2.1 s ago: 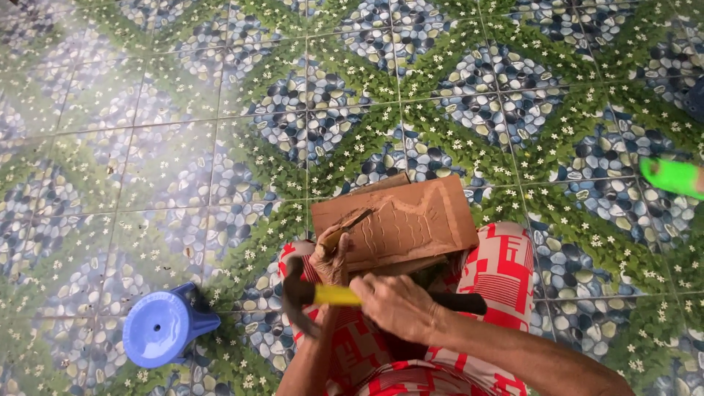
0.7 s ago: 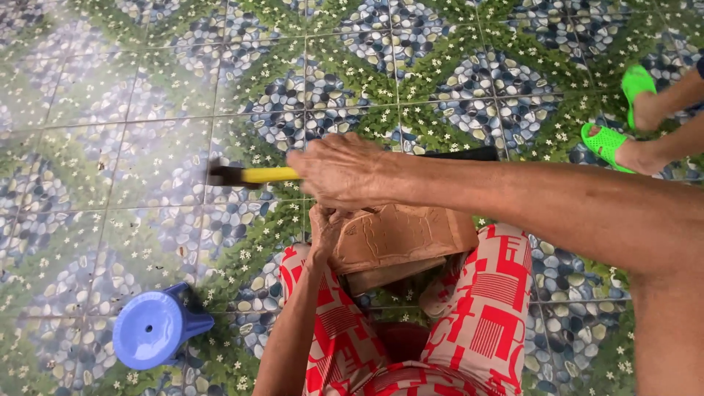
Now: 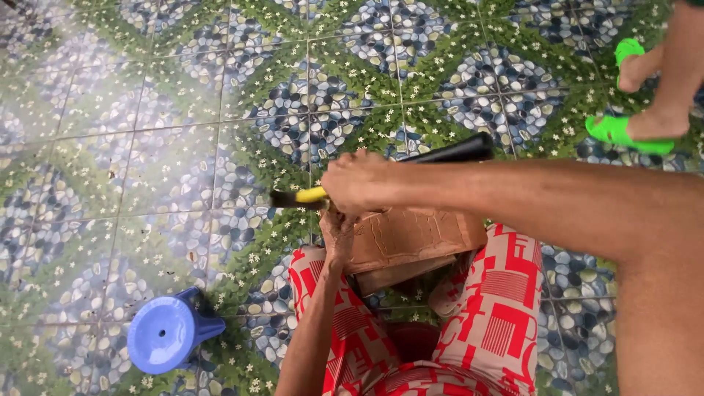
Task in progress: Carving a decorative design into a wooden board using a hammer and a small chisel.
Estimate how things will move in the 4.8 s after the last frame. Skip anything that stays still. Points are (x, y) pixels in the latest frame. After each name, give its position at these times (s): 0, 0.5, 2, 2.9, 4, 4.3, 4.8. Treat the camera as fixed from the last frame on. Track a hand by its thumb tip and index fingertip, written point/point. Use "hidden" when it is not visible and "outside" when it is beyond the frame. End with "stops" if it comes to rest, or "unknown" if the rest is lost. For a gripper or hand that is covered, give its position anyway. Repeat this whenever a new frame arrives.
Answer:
claw hammer with yellow and black handle: (374, 176) (375, 175) (475, 223) (370, 160) (372, 156) (363, 155) (359, 157)
right hand: (338, 197)/(344, 199) (339, 198)/(344, 199) (462, 206)/(469, 212) (330, 170)/(330, 163) (333, 172)/(338, 174) (309, 174)/(324, 167) (317, 173)/(323, 174)

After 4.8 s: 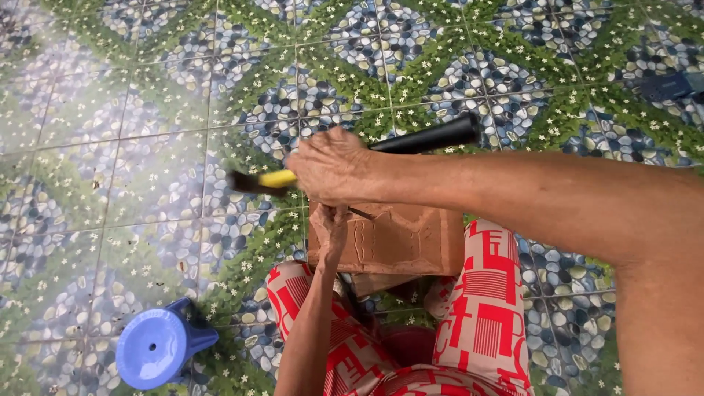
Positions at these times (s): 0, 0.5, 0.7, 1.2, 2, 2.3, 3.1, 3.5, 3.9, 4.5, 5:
claw hammer with yellow and black handle: (352, 161) (363, 164) (348, 153) (313, 160) (346, 160) (409, 173) (463, 225) (460, 257) (460, 171) (408, 107) (400, 98)
small wooden-handled chisel: (345, 208) (345, 207) (343, 207) (341, 206) (345, 205) (334, 208) (342, 193) (339, 187) (350, 180) stops
left hand: (348, 202)/(339, 215) (350, 208)/(335, 215) (346, 200)/(340, 209) (345, 196)/(342, 214) (346, 203)/(340, 206) (334, 199)/(333, 199) (345, 185)/(344, 188) (339, 181)/(333, 180) (354, 173)/(348, 173) (361, 173)/(356, 173) (359, 174)/(354, 172)
right hand: (310, 178)/(316, 179) (317, 176)/(322, 179) (301, 169)/(307, 171) (276, 182)/(280, 181) (305, 177)/(308, 182) (374, 179)/(379, 181) (446, 207)/(452, 205) (438, 240)/(447, 236) (428, 160)/(440, 171) (352, 116)/(371, 121) (348, 104)/(359, 110)

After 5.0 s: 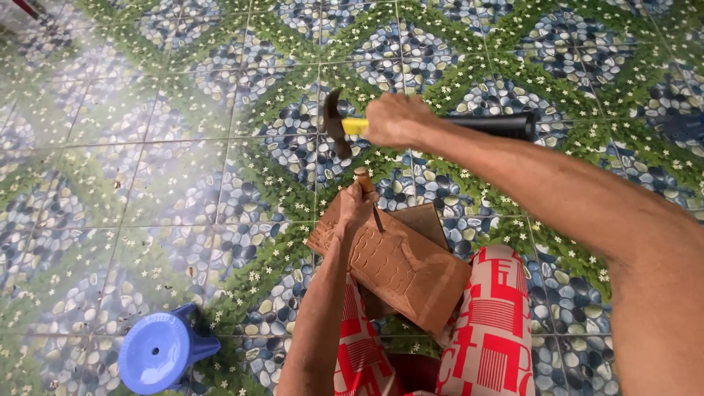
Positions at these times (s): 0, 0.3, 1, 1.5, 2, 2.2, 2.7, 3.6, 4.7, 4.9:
claw hammer with yellow and black handle: (424, 126) (418, 133) (408, 116) (406, 131) (417, 145) (419, 119) (406, 114) (450, 128) (392, 147) (403, 143)
small wooden-handled chisel: (371, 199) (369, 201) (367, 201) (366, 203) (369, 207) (367, 205) (367, 206) (356, 209) (359, 210) (362, 212)
left hand: (375, 195)/(370, 193) (371, 194)/(365, 193) (369, 195)/(363, 195) (371, 199)/(366, 198) (371, 201)/(367, 199) (369, 201)/(365, 201) (370, 203)/(364, 205) (354, 203)/(354, 205) (360, 205)/(358, 207) (360, 206)/(358, 208)
right hand: (372, 130)/(382, 136) (369, 138)/(380, 141) (361, 120)/(371, 123) (362, 131)/(370, 137) (366, 150)/(378, 155) (367, 123)/(377, 127) (354, 113)/(367, 119) (395, 131)/(404, 138) (349, 152)/(356, 153) (359, 151)/(364, 155)

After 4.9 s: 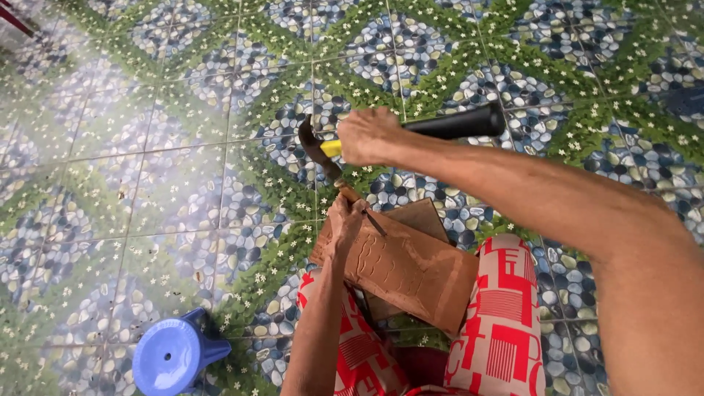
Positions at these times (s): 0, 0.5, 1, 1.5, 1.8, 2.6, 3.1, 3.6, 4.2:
claw hammer with yellow and black handle: (396, 135) (407, 130) (411, 123) (376, 149) (346, 139) (356, 148) (467, 218) (487, 284) (472, 291)
small wooden-handled chisel: (361, 207) (357, 208) (352, 212) (352, 215) (351, 215) (349, 221) (343, 231) (364, 215) (364, 231)
left hand: (359, 201)/(357, 204) (359, 203)/(356, 205) (351, 203)/(349, 207) (352, 206)/(351, 208) (351, 208)/(350, 209) (349, 212)/(350, 214) (344, 216)/(334, 218) (372, 216)/(370, 216) (384, 232)/(374, 230)
right hand: (353, 146)/(358, 150) (363, 146)/(365, 145) (359, 135)/(366, 135) (331, 160)/(336, 160) (312, 153)/(311, 154) (325, 170)/(335, 174) (429, 206)/(443, 224) (463, 256)/(466, 258) (450, 261)/(455, 263)

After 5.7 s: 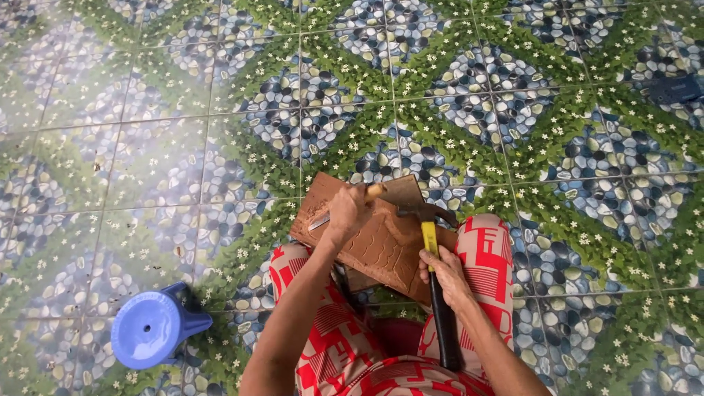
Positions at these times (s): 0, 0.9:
small wooden-handled chisel: (348, 206) (334, 154)
left hand: (368, 206)/(366, 196) (343, 147)/(343, 142)

